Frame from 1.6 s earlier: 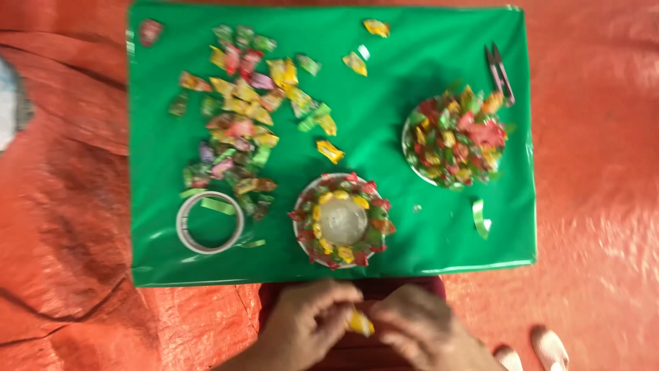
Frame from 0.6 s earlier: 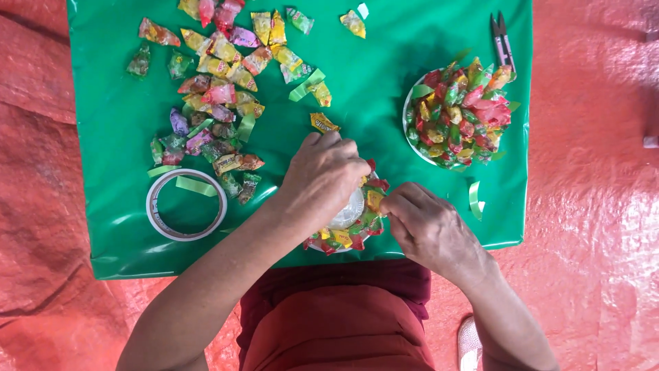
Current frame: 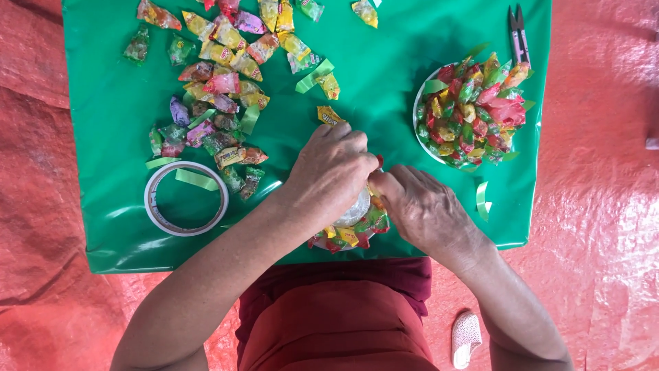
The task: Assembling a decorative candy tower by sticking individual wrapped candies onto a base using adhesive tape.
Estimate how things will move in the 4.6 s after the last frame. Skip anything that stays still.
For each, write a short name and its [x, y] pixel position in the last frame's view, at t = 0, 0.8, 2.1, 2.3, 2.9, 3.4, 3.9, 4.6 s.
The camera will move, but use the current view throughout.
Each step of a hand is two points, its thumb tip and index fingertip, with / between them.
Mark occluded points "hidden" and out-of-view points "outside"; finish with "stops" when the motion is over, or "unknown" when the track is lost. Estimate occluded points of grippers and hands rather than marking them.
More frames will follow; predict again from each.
left hand: [362, 170]/[368, 169] [362, 174]/[367, 169] [377, 178]/[386, 167] [328, 164]/[337, 146] [279, 210]/[283, 180] [277, 213]/[280, 189] [389, 182]/[396, 187] [376, 186]/[379, 190]
right hand: [384, 191]/[378, 188] [405, 208]/[408, 197] [413, 201]/[410, 183] [416, 239]/[420, 206] [389, 184]/[383, 169] [384, 195]/[378, 183] [395, 203]/[403, 197] [393, 192]/[398, 187]

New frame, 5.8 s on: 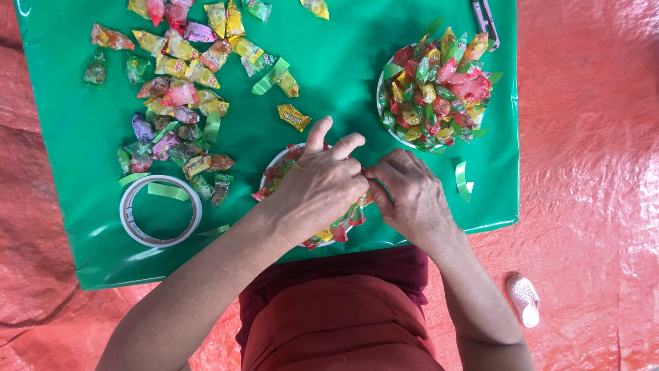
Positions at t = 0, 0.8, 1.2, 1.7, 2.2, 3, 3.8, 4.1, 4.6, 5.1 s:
yellow wrapped candy: [245, 48] [245, 48] [245, 48] [245, 48] [245, 48] [222, 46] [366, 309] [377, 290] [348, 271] [336, 262]
left hand: [352, 184]/[357, 183] [251, 184]/[247, 153] [247, 190]/[238, 152] [220, 197]/[212, 174] [221, 114]/[220, 104] [223, 64]/[222, 43] [366, 318]/[352, 313] [348, 307]/[340, 305] [339, 289]/[338, 233] [335, 268]/[336, 250]
right hand: [365, 182]/[369, 176] [410, 234]/[425, 187] [409, 220]/[416, 172] [398, 187]/[397, 144] [407, 209]/[411, 173] [392, 214]/[386, 194] [377, 313]/[374, 304] [393, 291]/[399, 289] [371, 267]/[368, 267] [356, 263]/[358, 258]

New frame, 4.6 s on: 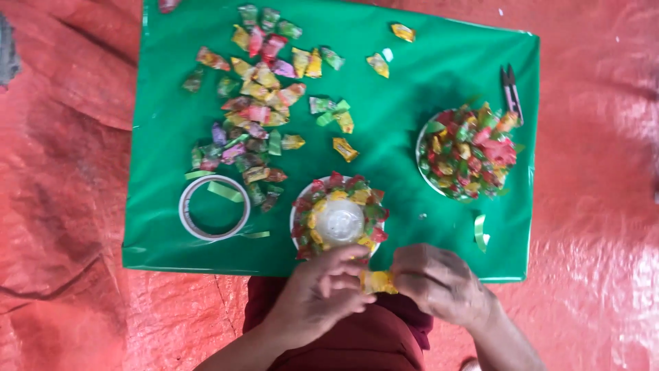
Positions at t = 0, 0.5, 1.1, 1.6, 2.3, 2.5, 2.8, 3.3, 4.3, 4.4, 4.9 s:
yellow wrapped candy: [379, 281] [372, 271] [390, 245] [389, 236] [369, 208] [370, 207] [370, 209] [367, 192] stops
left hand: [362, 302]/[365, 251] [360, 282]/[363, 265] [382, 263]/[381, 238] [377, 249]/[385, 228] [280, 229]/[276, 208] [276, 231]/[272, 209] [272, 229]/[268, 209] [271, 229]/[265, 205] [287, 250]/[276, 210] [294, 256]/[286, 218] [258, 102]/[265, 99]
right hand: [396, 284]/[394, 283] [383, 278]/[386, 273] [407, 242]/[404, 238] [403, 238]/[410, 238] [391, 216]/[390, 220] [393, 214]/[389, 219] [393, 212]/[394, 220] [413, 212]/[417, 213] [422, 206]/[421, 170] [422, 197]/[420, 163] [445, 245]/[447, 213]

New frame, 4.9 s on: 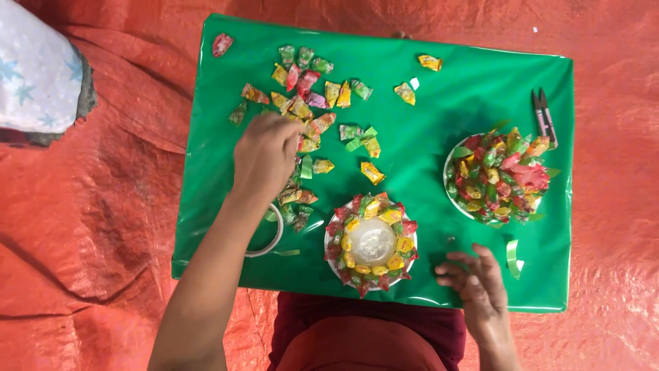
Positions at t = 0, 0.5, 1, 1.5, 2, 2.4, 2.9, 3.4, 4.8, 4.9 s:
yellow wrapped candy: [300, 108] [307, 111] [394, 272] [404, 354] [401, 350] [409, 317] [398, 240] [395, 238] [406, 234] [405, 233]
left hand: [295, 135]/[301, 132] [298, 114]/[300, 110] [380, 277]/[382, 277] [392, 361]/[392, 352] [392, 362]/[399, 350] [382, 342]/[389, 292] [314, 304]/[314, 274] [308, 300]/[309, 273] [389, 206]/[386, 208] [389, 206]/[386, 207]
right hand: [471, 278]/[473, 245] [471, 275]/[475, 245] [407, 294]/[405, 278] [427, 370]/[422, 335] [419, 362]/[420, 352] [432, 315]/[433, 316] [414, 240]/[411, 235] [406, 239]/[402, 233] [409, 233]/[414, 232] [408, 233]/[413, 231]

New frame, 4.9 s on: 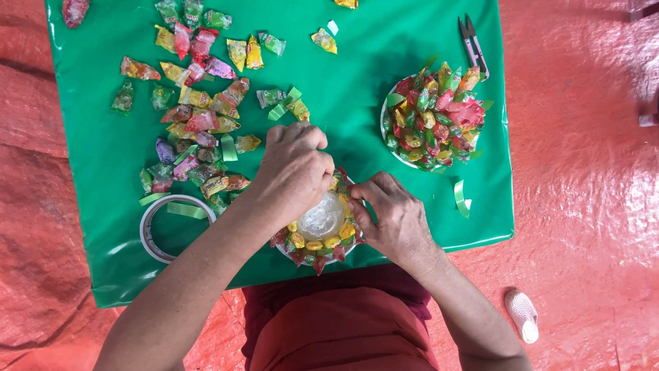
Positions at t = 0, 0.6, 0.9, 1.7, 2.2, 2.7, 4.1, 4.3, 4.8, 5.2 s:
left hand: [327, 173]/[324, 175] [310, 186]/[317, 174] [345, 196]/[357, 193] [339, 190]/[348, 190] unknown
right hand: [349, 200]/[354, 196] [393, 216]/[388, 212] [379, 215]/[375, 210] [384, 217]/[378, 210] [412, 235]/[401, 228] [403, 236]/[391, 224] [380, 233]/[372, 202] [385, 233]/[378, 205] [386, 235]/[378, 211] [393, 232]/[385, 211]

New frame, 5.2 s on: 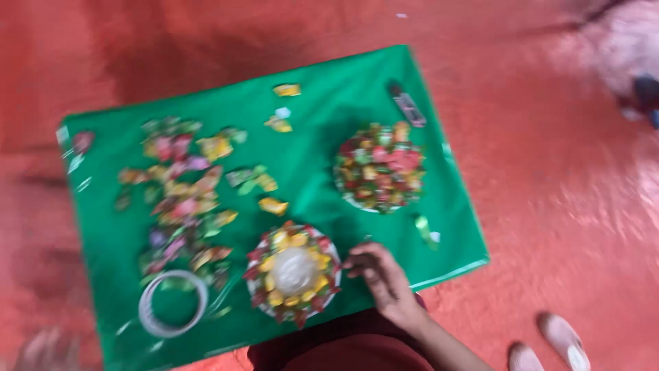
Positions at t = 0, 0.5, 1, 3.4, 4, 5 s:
pinkish-red wrapped candy: [185, 208] [185, 208] [191, 210] [215, 262] [237, 259] [237, 259]
right hand: [365, 271]/[355, 251] [384, 272]/[379, 252] [375, 271]/[370, 259] [436, 312]/[427, 296] [378, 287]/[371, 280] [379, 282]/[373, 275]

